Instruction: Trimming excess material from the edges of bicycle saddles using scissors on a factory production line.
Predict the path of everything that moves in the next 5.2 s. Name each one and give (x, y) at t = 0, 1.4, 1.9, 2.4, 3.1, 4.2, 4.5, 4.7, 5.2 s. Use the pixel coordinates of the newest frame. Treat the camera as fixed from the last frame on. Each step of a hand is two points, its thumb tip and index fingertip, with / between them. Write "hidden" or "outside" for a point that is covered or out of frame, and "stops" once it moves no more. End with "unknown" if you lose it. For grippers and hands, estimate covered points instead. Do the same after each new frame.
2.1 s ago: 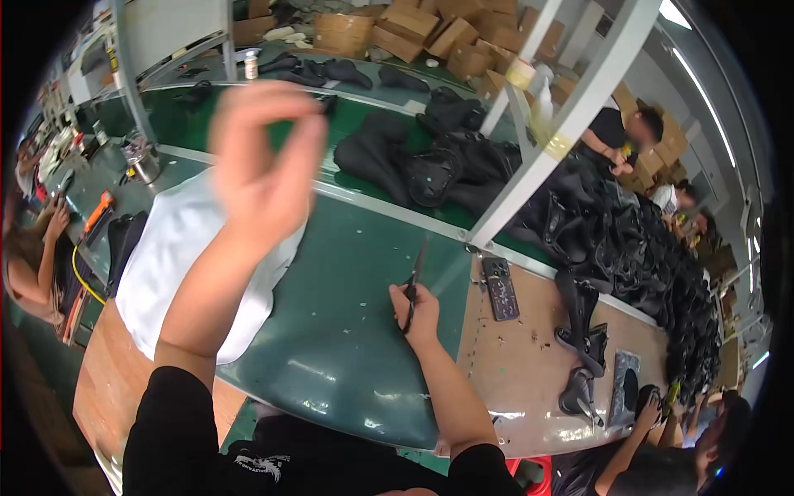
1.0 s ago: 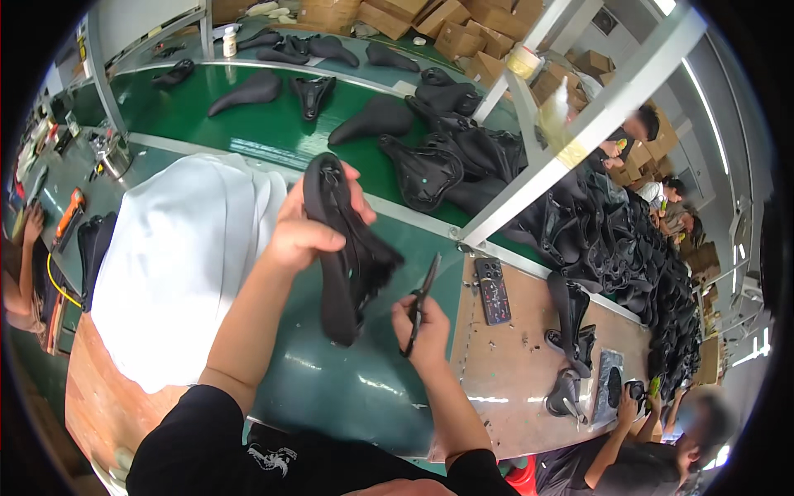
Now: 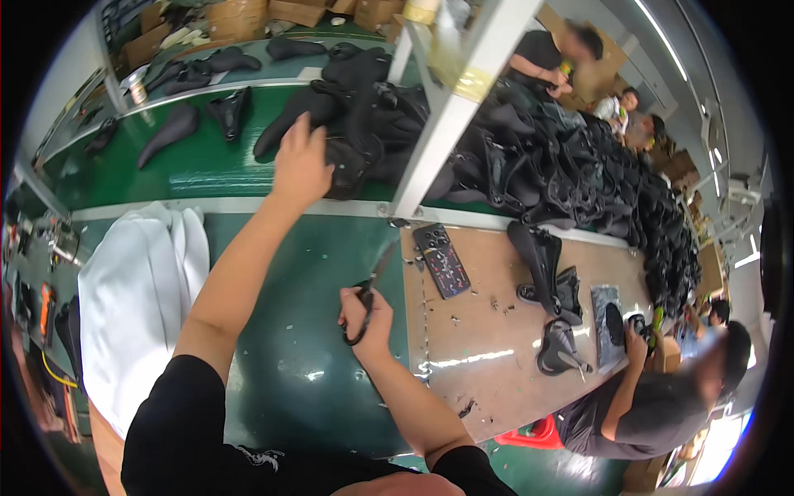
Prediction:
black-handled scissors: (368, 288) (357, 292) (352, 289) (372, 296) (410, 378) (397, 362) (423, 360) (421, 369) (395, 360)
black bicycle saddle: (298, 114) (311, 125) (277, 128) (273, 282) (282, 327) (275, 327) (274, 327) (275, 325) (281, 324)
left hand: (331, 161)/(320, 128) (297, 159)/(277, 159) (257, 164)/(285, 161) (296, 312)/(318, 310) (347, 353)/(352, 341) (343, 331)/(342, 331) (349, 347)/(354, 343) (349, 344)/(349, 340) (343, 336)/(339, 333)
right hand: (343, 288)/(345, 297) (334, 295)/(337, 303) (329, 291)/(333, 301) (360, 308)/(373, 313) (415, 391)/(431, 379) (416, 372)/(424, 364) (435, 370)/(446, 364) (428, 381)/(443, 374) (412, 369)/(422, 360)

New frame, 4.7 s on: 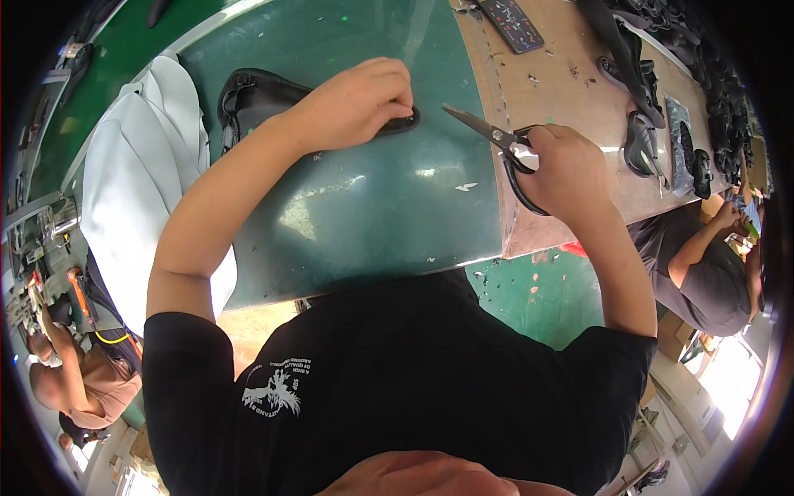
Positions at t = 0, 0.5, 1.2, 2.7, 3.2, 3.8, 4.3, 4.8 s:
black-handled scissors: (504, 140) (468, 128) (480, 118) (467, 114) (474, 100) (572, 158) (487, 138) (468, 123)
left hand: (403, 112)/(401, 105) (391, 104)/(384, 99) (391, 94)/(384, 92) (389, 84)/(378, 88) (379, 39)/(386, 51) (420, 131)/(440, 111) (382, 110)/(384, 106) (382, 103)/(379, 98)
right hand: (515, 156)/(533, 147) (492, 140)/(504, 127) (500, 130)/(512, 119) (486, 122)/(494, 102) (493, 111)/(509, 102) (565, 172)/(586, 176) (502, 148)/(520, 146) (490, 134)/(505, 122)

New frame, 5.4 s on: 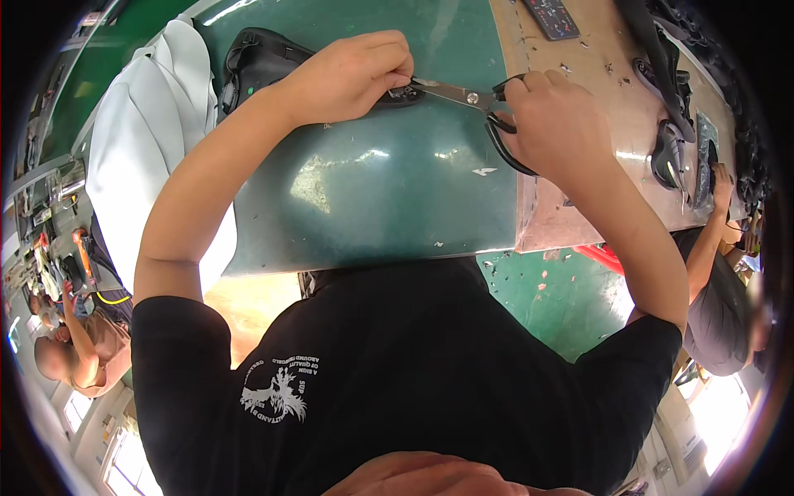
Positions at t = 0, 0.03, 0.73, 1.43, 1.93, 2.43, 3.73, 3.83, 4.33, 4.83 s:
black-handled scissors: (483, 100) (480, 101) (494, 103) (505, 101) (477, 90) (473, 87) (559, 78) (537, 68) (525, 43) (510, 52)
black bicycle saddle: (288, 72) (288, 72) (287, 69) (285, 68) (283, 69) (283, 70) (288, 77) (288, 77) (285, 37) hidden
left hand: (397, 78)/(395, 76) (397, 78)/(395, 76) (396, 68)/(392, 61) (405, 79)/(403, 72) (396, 72)/(396, 69) (397, 74)/(396, 71) (462, 168)/(473, 158) (456, 227)/(498, 217) (333, 96)/(358, 52) outside
right hand: (511, 116)/(522, 106) (513, 115)/(521, 105) (517, 114)/(533, 105) (527, 115)/(543, 105) (502, 102)/(517, 90) (514, 94)/(514, 86) (565, 92)/(574, 96) (538, 80)/(549, 83) (494, 50)/(495, 67) (476, 60)/(484, 72)

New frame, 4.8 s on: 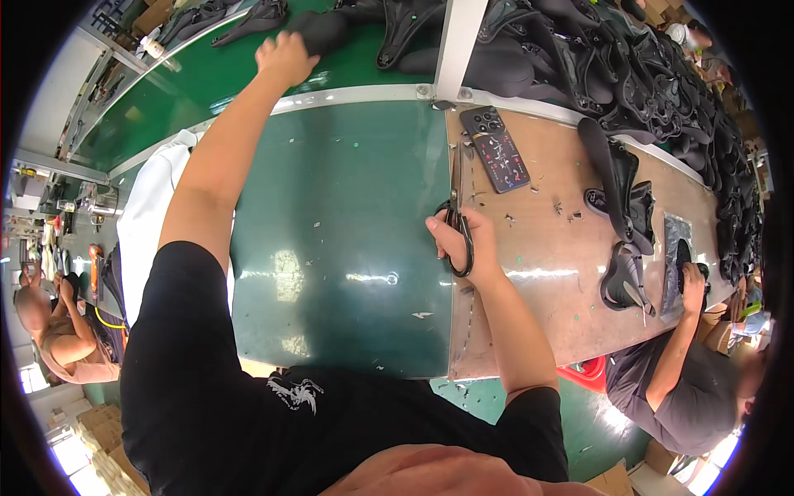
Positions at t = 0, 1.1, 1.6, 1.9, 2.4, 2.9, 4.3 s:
black-handled scissors: (455, 211) (459, 207) (461, 211) (457, 220) (461, 211) (457, 212) (435, 263)
black bicycle saddle: (318, 32) (272, 101) (244, 27) (244, 27) (244, 27) hidden hidden
black bicycle saddle: hidden hidden (356, 10) (357, 8) (299, 50) (296, 84) (291, 228)
left hand: (311, 56)/(291, 36) (261, 123)/(303, 117) (323, 52)/(313, 29) (346, 30)/(350, 15) (279, 76)/(280, 64) (258, 104)/(261, 92) (358, 242)/(364, 236)
right hand: (425, 220)/(432, 230) (433, 211)/(436, 221) (434, 222)/(436, 229) (425, 233)/(433, 241) (428, 223)/(434, 230) (424, 223)/(430, 229) (451, 274)/(467, 266)

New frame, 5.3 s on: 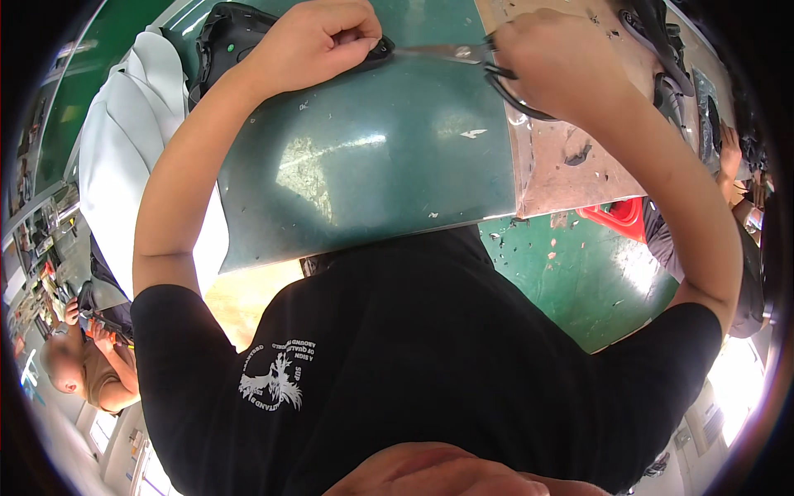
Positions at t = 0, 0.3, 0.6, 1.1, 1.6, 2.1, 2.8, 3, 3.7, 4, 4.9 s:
black-handled scissors: (474, 55) (517, 65) (492, 70) (444, 47) (446, 52) (471, 59) (455, 56) (451, 52) (476, 62) (444, 53) (446, 46)
black bicycle saddle: (261, 45) (260, 41) (254, 31) (250, 42) (296, 67) (291, 61) (288, 65) (289, 64) (236, 61) (236, 55) (244, 50)
left hand: (371, 50)/(370, 41) (385, 63)/(389, 39) (365, 47)/(365, 37) (371, 39)/(366, 30) (378, 13)/(365, 11) outside outside outside (359, 48)/(350, 39) (354, 43)/(349, 38) (339, 41)/(336, 39)
right hand: (508, 66)/(518, 46) (534, 81)/(557, 71) (512, 80)/(534, 71) (464, 60)/(495, 41) (485, 61)/(499, 56) (485, 79)/(519, 68) (465, 80)/(491, 62) (465, 73)/(490, 53) (492, 81)/(520, 69) (472, 67)/(490, 51) (477, 56)/(494, 42)

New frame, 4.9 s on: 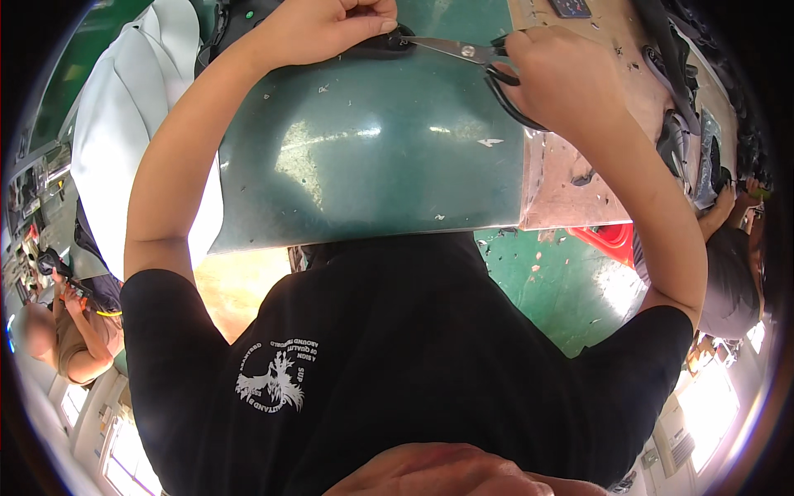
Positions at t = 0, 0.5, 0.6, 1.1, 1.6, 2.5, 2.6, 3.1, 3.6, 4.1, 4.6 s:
black-handled scissors: (478, 53) (472, 50) (470, 50) (479, 59) (478, 48) (481, 30) (489, 32) (472, 35) (522, 36) (530, 11) (548, 15)
black bicycle saddle: (279, 19) (279, 28) (274, 30) (307, 43) (320, 46) (331, 44) (332, 42) (330, 43) (301, 35) (301, 35) hidden
left hand: (381, 29)/(377, 25) (383, 32)/(376, 28) (381, 33)/(376, 28) (384, 21)/(373, 23) (384, 24)/(377, 22) (392, 20)/(385, 23) (396, 14)/(390, 19) (397, 11)/(391, 15) outside (414, 78)/(449, 17) unknown
right hand: (506, 68)/(526, 58) (496, 62)/(514, 50) (498, 68)/(517, 57) (504, 75)/(523, 66) (502, 59)/(521, 51) (503, 31)/(514, 20) (508, 34)/(521, 23) (491, 41)/(502, 27) (509, 53)/(544, 62) (500, 14)/(518, 35) (517, 13)/(524, 31)

